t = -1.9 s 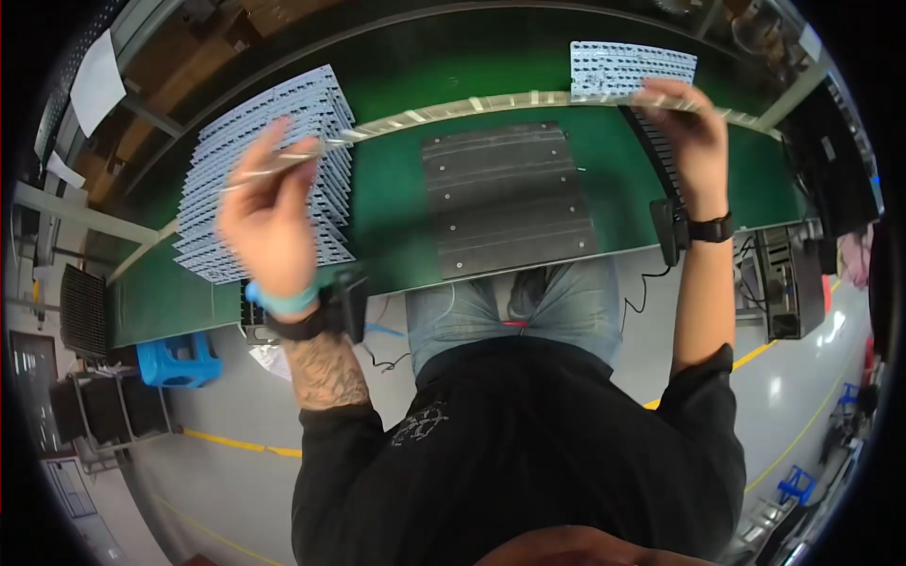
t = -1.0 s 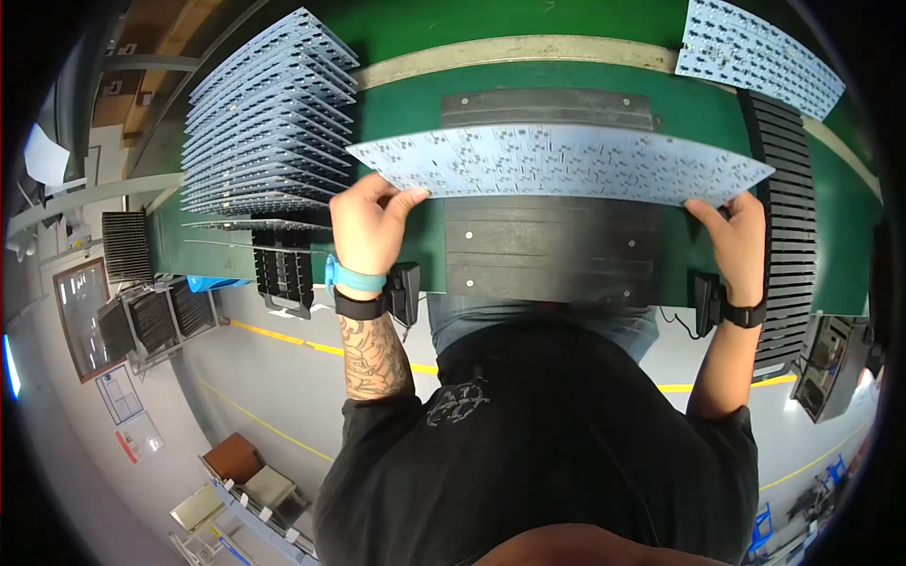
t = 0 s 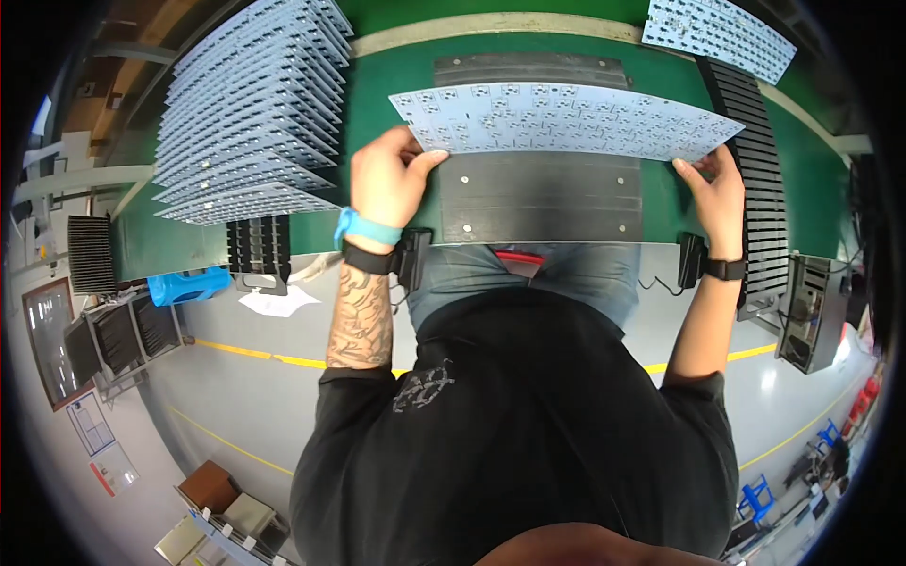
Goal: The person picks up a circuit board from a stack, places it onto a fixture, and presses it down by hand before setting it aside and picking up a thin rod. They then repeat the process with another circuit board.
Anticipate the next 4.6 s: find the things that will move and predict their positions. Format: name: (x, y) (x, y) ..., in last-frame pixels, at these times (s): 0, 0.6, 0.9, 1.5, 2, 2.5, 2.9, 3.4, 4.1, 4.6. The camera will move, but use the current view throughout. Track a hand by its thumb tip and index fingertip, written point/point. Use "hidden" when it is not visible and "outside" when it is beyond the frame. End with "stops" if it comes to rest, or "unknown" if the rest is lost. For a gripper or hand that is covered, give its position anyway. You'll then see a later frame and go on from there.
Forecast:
light blue keyboard circuit board: (569, 119) (548, 125) (549, 119) (556, 106) (539, 106) (594, 41) (600, 47) (520, 43) (492, 100) (495, 110)
left hand: (440, 153)/(417, 136) (520, 122)/(526, 40) (523, 130)/(527, 43) (456, 116)/(456, 48) (460, 121)/(456, 53) (557, 223)/(555, 206) (605, 233)/(604, 217) (425, 97)/(322, 68) (422, 124)/(350, 112) (419, 138)/(357, 134)
right hand: (685, 167)/(700, 149) (574, 139)/(568, 47) (564, 137)/(561, 41) (617, 121)/(629, 52) (621, 128)/(625, 72) (672, 87)/(689, 65) (648, 92)/(644, 86) (634, 83)/(668, 66) (597, 116)/(623, 88) (625, 119)/(641, 87)

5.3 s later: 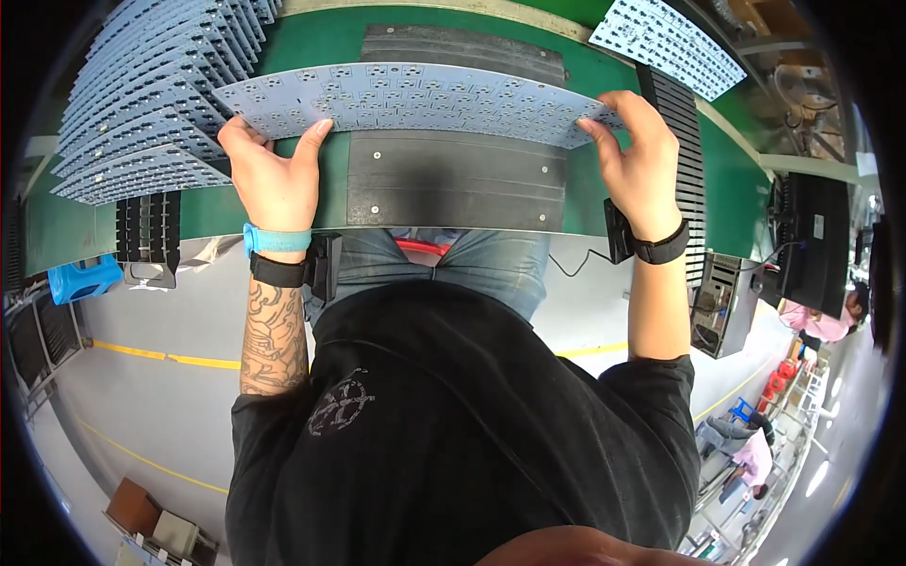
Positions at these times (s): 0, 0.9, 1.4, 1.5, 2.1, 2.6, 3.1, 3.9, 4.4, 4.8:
light blue keyboard circuit board: (422, 99) (434, 69) (642, 45) (642, 40) outside outside (683, 23) (659, 36) (708, 184) (735, 100)
thin light blue edge strip: hidden hidden hidden hidden hidden outside (263, 83) (303, 72) (383, 17) (383, 17)
left hand: (325, 120)/(258, 111) (320, 113)/(250, 83) (547, 209)/(549, 184) (539, 214)/(537, 203) (479, 261)/(466, 257) (422, 254)/(416, 261) (279, 259)/(268, 279) (291, 197)/(273, 203) (531, 115)/(545, 84) (671, 60)/(666, 42)
right hand: (583, 122)/(602, 103) (592, 106)/(609, 73) (634, 148)/(631, 127) (628, 150)/(624, 127) (565, 151)/(552, 118) (604, 151)/(610, 132) (656, 154)/(664, 142) (679, 188)/(689, 198) (759, 232)/(784, 236) (771, 166)/(778, 146)

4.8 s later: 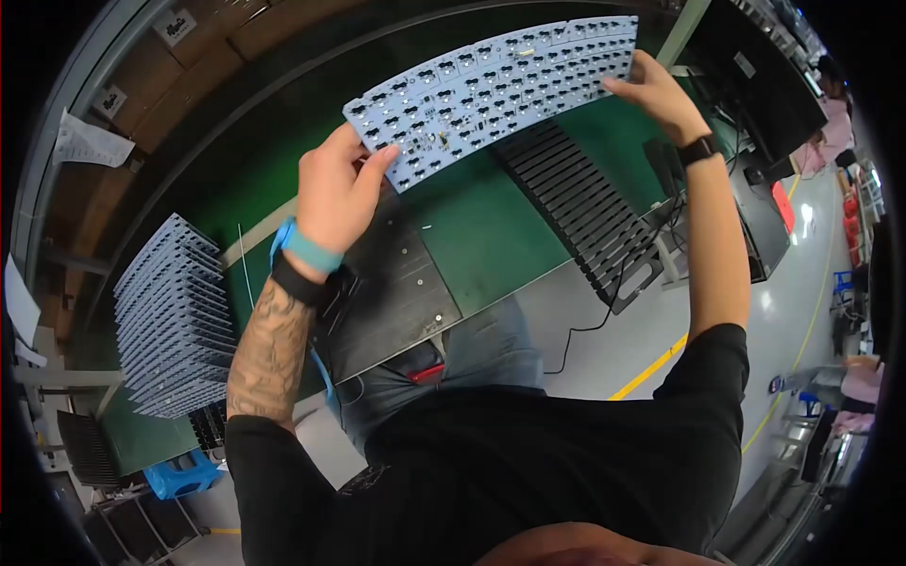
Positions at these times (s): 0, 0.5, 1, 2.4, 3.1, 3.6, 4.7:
light blue keyboard circuit board: (495, 88) (478, 78) (478, 89) (511, 83) stops
left hand: (391, 147)/(386, 133) (404, 117)/(390, 118) (406, 125)/(393, 126) (365, 259)/(355, 253) outside (185, 558)/(194, 565) (393, 447)/(394, 445)
right hand: (605, 84)/(605, 55) (545, 65)/(556, 58) (540, 72)/(549, 64) (610, 254)/(634, 199) (620, 271)/(619, 215) (358, 422)/(337, 400) (429, 373)/(414, 361)

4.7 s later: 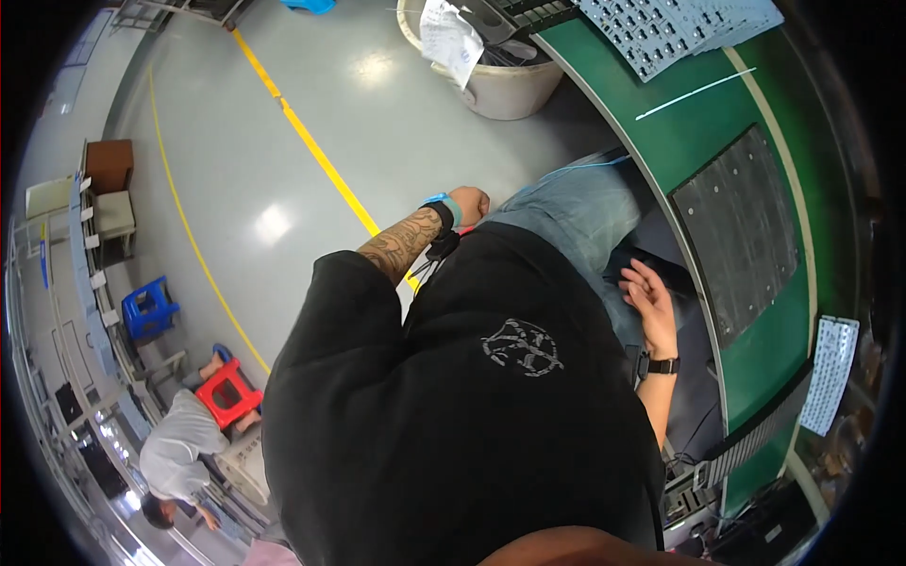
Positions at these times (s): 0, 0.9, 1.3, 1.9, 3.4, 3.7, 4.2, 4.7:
light blue keyboard circuit board: (644, 31) (644, 31) (644, 31) (644, 31) (644, 31) outside hidden (776, 228)
left hand: (478, 216)/(480, 215) (309, 237)/(303, 234) (305, 81)/(308, 85) outside outside outside unknown
right hand: (630, 287)/(632, 261) (652, 331)/(647, 323) (652, 328)/(649, 322) (689, 163)/(692, 141) (644, 74)/(705, 44) (642, 69)/(704, 41) (865, 272)/(866, 212) (781, 344)/(793, 338)

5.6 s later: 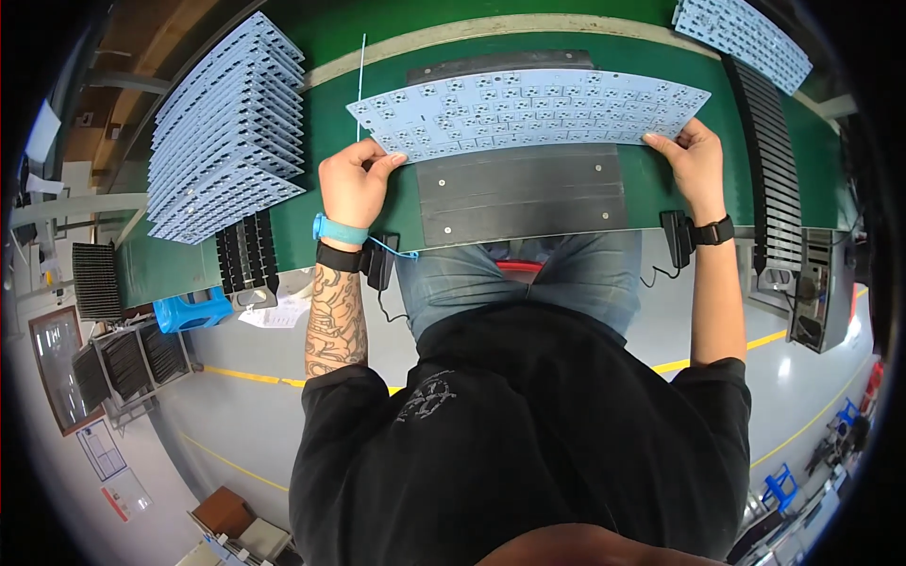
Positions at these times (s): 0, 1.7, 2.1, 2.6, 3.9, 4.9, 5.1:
light blue keyboard circuit board: (531, 110) (503, 91) (495, 101) (492, 98) (450, 97) (606, 68) (620, 57)
left hand: (399, 157)/(385, 161) (472, 124)/(465, 59) (416, 134)/(409, 58) (405, 141)/(404, 59) (368, 244)/(361, 229) (368, 179)/(356, 199) (350, 170)/(336, 181)
right hand: (648, 134)/(650, 118) (523, 119)/(515, 45) (480, 121)/(457, 56) (470, 124)/(456, 56) (456, 86)/(452, 38) (637, 48)/(617, 44) (672, 63)/(658, 42)

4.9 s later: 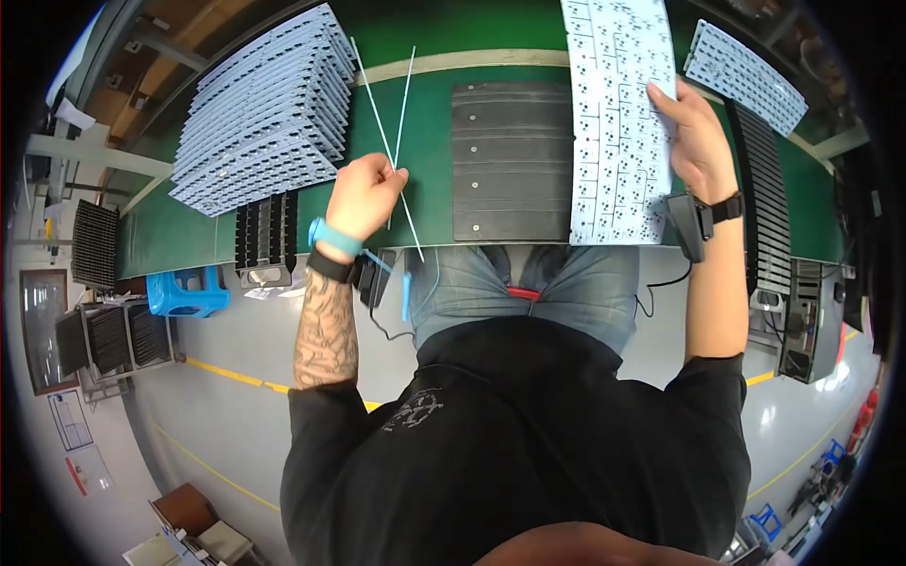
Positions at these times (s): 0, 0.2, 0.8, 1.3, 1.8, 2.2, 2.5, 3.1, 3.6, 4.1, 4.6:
light blue keyboard circuit board: (623, 99) (634, 90) (764, 96) (797, 97) (749, 84) (744, 92) (739, 89) (733, 73) stops
light blue keyboard circuit board: (252, 178) (252, 178) (252, 178) (252, 178) (252, 178) (252, 178) (252, 178) (252, 178) (252, 178) (207, 209) (468, 63)
thin light blue edge strip: (385, 146) (383, 147) (386, 133) (389, 122) stops
left hand: (403, 174)/(389, 191) (390, 162)/(374, 171) (690, 18)/(696, 50) (778, 89)/(777, 83) (719, 67)/(717, 59) (691, 62)/(686, 58) (683, 64)/(679, 60) (452, 130)/(459, 125) (170, 205)/(179, 209) (103, 280)/(119, 245) (263, 138)/(238, 99)
right hand: (650, 84)/(633, 80) (677, 96)/(667, 79) (821, 179)/(830, 147) (812, 136)/(819, 122) (793, 119)/(796, 122) (786, 121)/(800, 132) (780, 121)/(797, 127) (796, 111)/(783, 92) (347, 153)/(362, 135) (328, 151)/(335, 136) (643, 103)/(648, 58)

